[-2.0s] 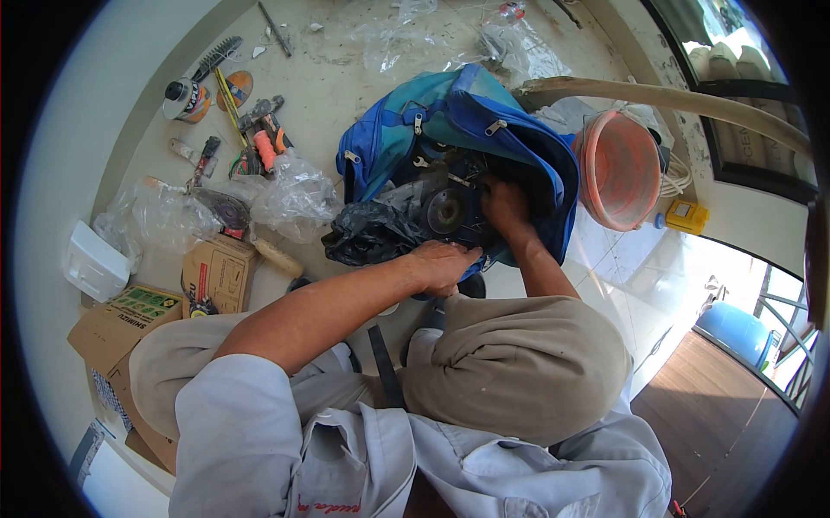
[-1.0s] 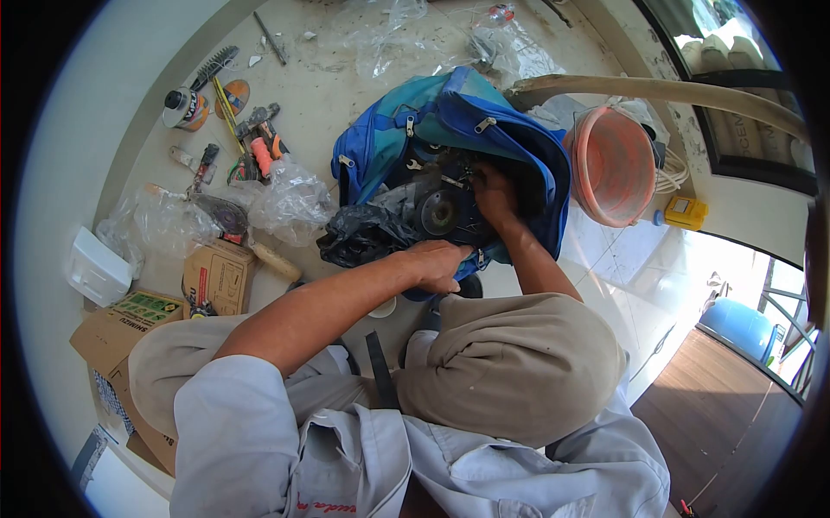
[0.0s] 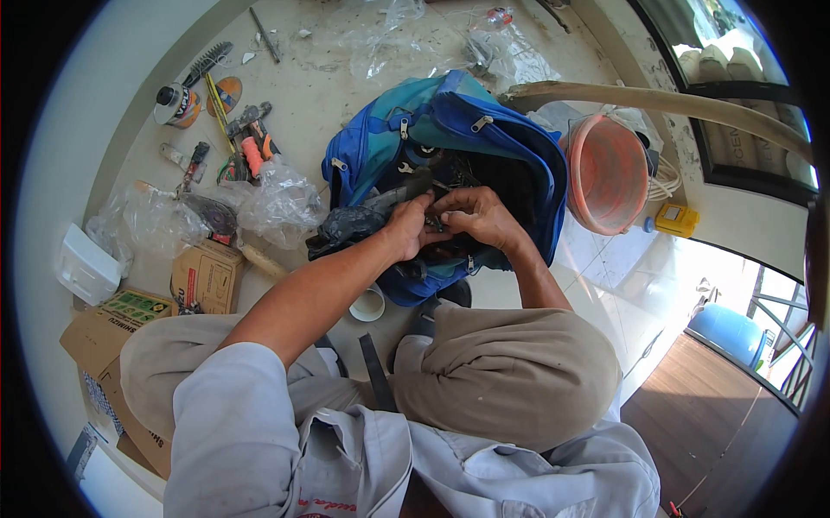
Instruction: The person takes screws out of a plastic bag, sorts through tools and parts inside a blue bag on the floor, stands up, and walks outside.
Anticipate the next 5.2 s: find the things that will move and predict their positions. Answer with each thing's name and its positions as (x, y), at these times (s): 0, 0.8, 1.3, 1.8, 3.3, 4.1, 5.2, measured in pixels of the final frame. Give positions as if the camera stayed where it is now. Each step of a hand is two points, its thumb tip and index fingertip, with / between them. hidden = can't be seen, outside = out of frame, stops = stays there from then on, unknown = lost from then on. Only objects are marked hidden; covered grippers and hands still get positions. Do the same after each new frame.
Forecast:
left hand: (430, 192)/(444, 200) (449, 231)/(454, 233) (442, 203)/(450, 219) (448, 212)/(447, 226) (439, 210)/(445, 224) (436, 223)/(443, 231) (435, 219)/(442, 230)
right hand: (448, 219)/(440, 211) (482, 204)/(482, 208) (464, 217)/(466, 211) (480, 204)/(480, 208) (483, 181)/(478, 176) (470, 195)/(468, 190) (462, 230)/(463, 228)

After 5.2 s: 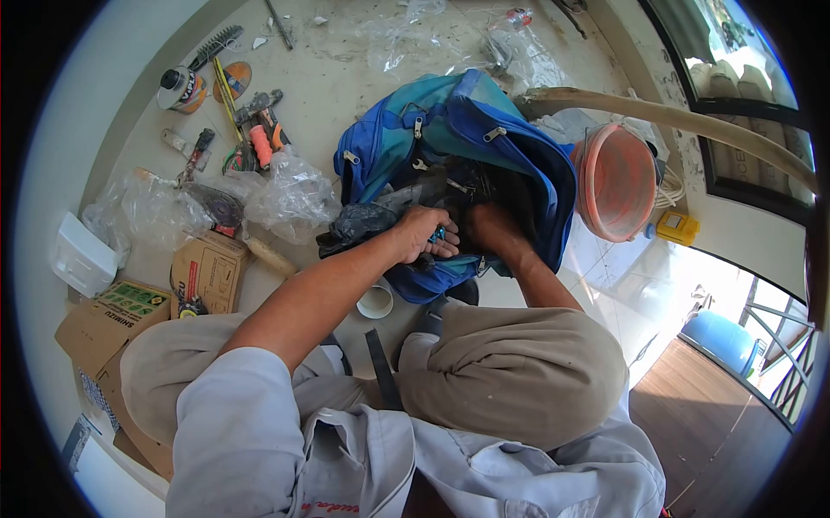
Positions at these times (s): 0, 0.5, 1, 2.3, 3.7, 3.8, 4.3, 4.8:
left hand: (449, 219)/(455, 230) (448, 209)/(453, 225) (453, 213)/(452, 230) (454, 220)/(452, 230) (455, 220)/(452, 229) (455, 220)/(452, 229) (453, 220)/(453, 229) (447, 202)/(454, 216)
right hand: (473, 230)/(473, 228) (472, 223)/(474, 218) (483, 181)/(480, 173) (473, 193)/(476, 184) (476, 189)/(476, 176) (475, 191)/(475, 176) (475, 189)/(474, 180) (479, 194)/(475, 187)

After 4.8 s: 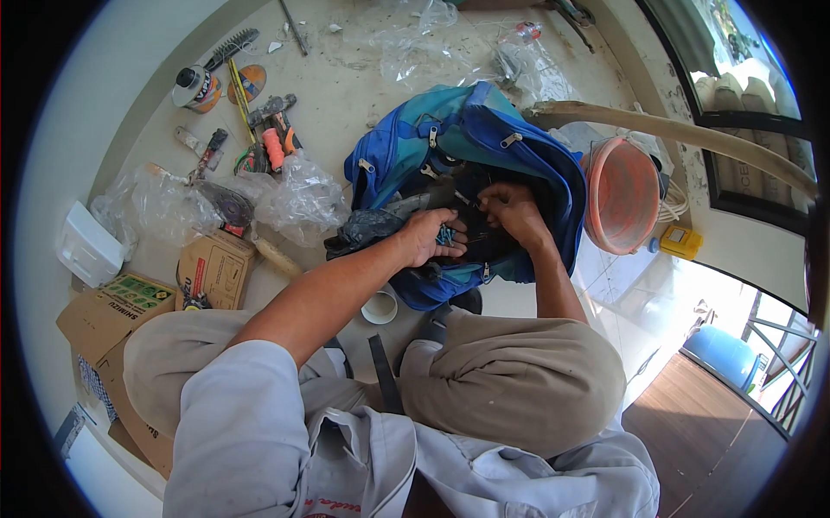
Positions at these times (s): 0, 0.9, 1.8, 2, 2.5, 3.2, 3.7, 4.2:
left hand: (454, 212)/(461, 226) (455, 220)/(458, 235) (454, 213)/(462, 228) (459, 231)/(460, 240) (458, 229)/(460, 240) (453, 216)/(458, 231) (456, 226)/(456, 237) (456, 227)/(455, 237)
right hand: (486, 204)/(482, 198) (490, 196)/(484, 190) (488, 213)/(485, 206) (499, 220)/(493, 217) (493, 233)/(493, 234) (488, 209)/(484, 197) (487, 182)/(478, 166) (472, 185)/(476, 169)

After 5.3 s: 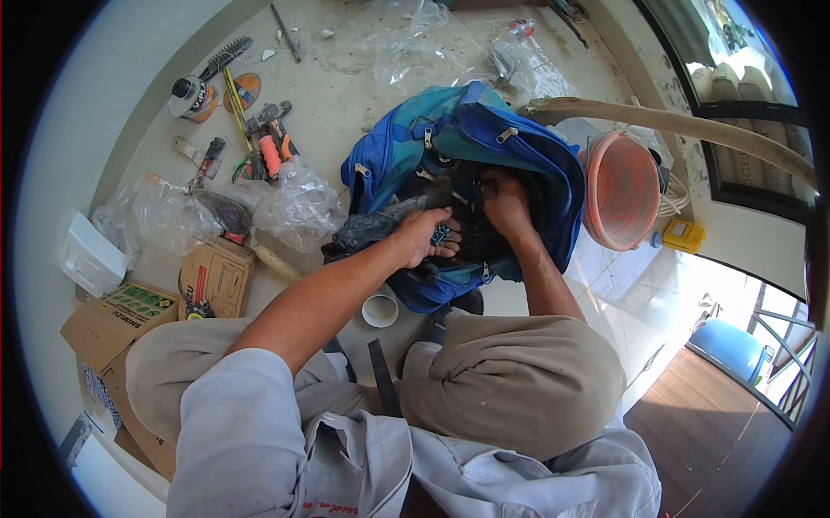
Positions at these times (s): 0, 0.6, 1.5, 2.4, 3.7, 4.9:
right hand: (480, 185)/(480, 182) (470, 211)/(467, 206) (494, 188)/(490, 182) (473, 202)/(472, 197) (480, 212)/(476, 205) (480, 204)/(477, 198)

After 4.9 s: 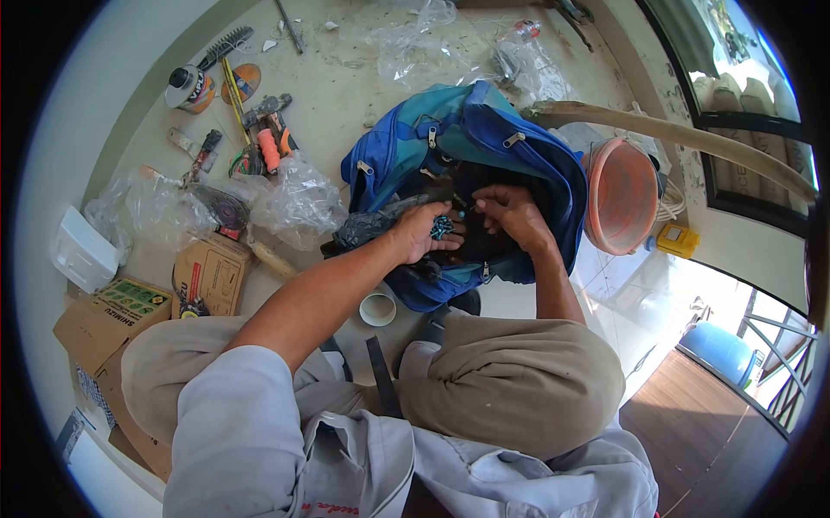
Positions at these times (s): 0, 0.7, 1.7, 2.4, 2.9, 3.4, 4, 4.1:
right hand: (483, 206)/(479, 199) (494, 206)/(487, 197) (492, 198)/(488, 190) (479, 204)/(479, 200) (478, 203)/(480, 197) (508, 202)/(499, 193) (489, 208)/(486, 197) (486, 209)/(486, 197)

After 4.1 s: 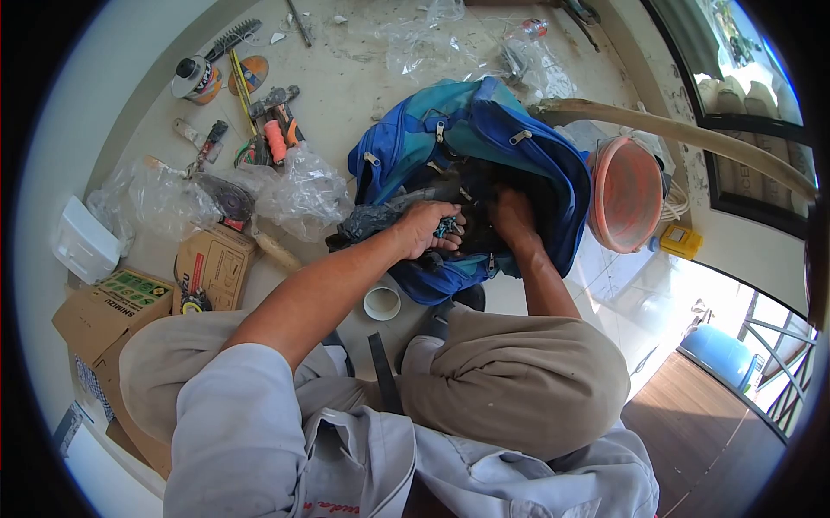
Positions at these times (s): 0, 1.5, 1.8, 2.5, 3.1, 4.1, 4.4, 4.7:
handful of blue screws: (446, 227) (446, 227) (447, 226) (449, 224) (446, 225) (453, 212) (404, 211) hidden
left hand: (457, 206)/(460, 221) (457, 204)/(460, 218) (459, 204)/(462, 218) (456, 201)/(462, 216) (457, 203)/(460, 218) (472, 192)/(473, 208) (473, 197)/(447, 247) outside
right hand: (492, 204)/(492, 193) (503, 213)/(497, 212) (494, 210)/(492, 205) (516, 191)/(507, 182) (507, 202)/(499, 188) (510, 196)/(505, 191) (541, 214)/(531, 204) (555, 205)/(546, 197)

